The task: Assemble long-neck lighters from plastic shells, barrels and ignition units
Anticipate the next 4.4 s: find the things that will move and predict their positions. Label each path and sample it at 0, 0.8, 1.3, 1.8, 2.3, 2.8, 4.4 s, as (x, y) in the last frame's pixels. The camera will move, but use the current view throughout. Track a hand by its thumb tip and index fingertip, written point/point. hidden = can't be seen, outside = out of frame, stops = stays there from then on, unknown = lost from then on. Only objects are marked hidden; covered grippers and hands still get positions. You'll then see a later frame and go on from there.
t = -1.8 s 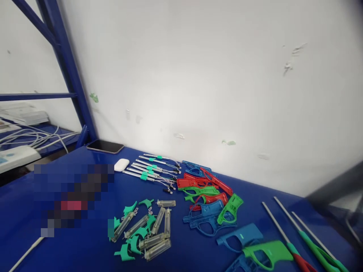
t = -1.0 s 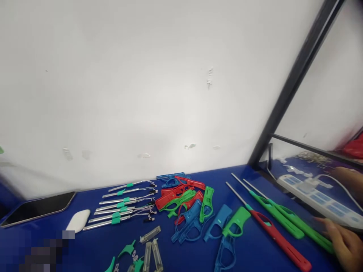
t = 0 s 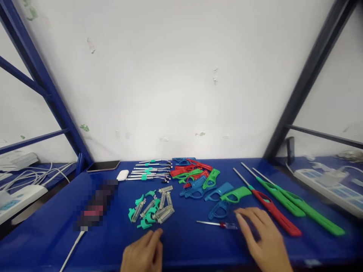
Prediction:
red-handled screwdriver: (218, 224) (217, 216) (220, 216) (227, 224) (229, 224) (228, 221) hidden
left hand: (153, 237)/(160, 230) (157, 227)/(150, 218) stops
right hand: (241, 217)/(238, 210) (226, 220)/(225, 210) (229, 219)/(230, 208) (232, 215)/(234, 205) (236, 214)/(237, 205) (235, 212)/(237, 204) unknown

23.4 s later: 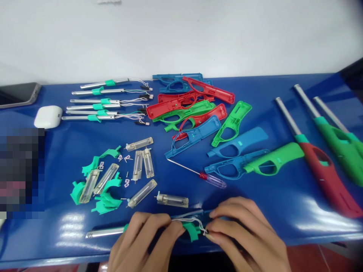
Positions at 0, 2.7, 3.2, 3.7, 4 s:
blue plastic lighter shell half: (196, 219) (197, 218) (196, 220) (182, 228) (181, 227)
metal barrel with green collar and wired igniter: (126, 229) (132, 222) (132, 223) (141, 220) (142, 220)
right hand: (211, 228)/(211, 233) (216, 224)/(207, 231) (214, 228)/(206, 225) (215, 223)/(202, 212) (203, 215)/(193, 209)

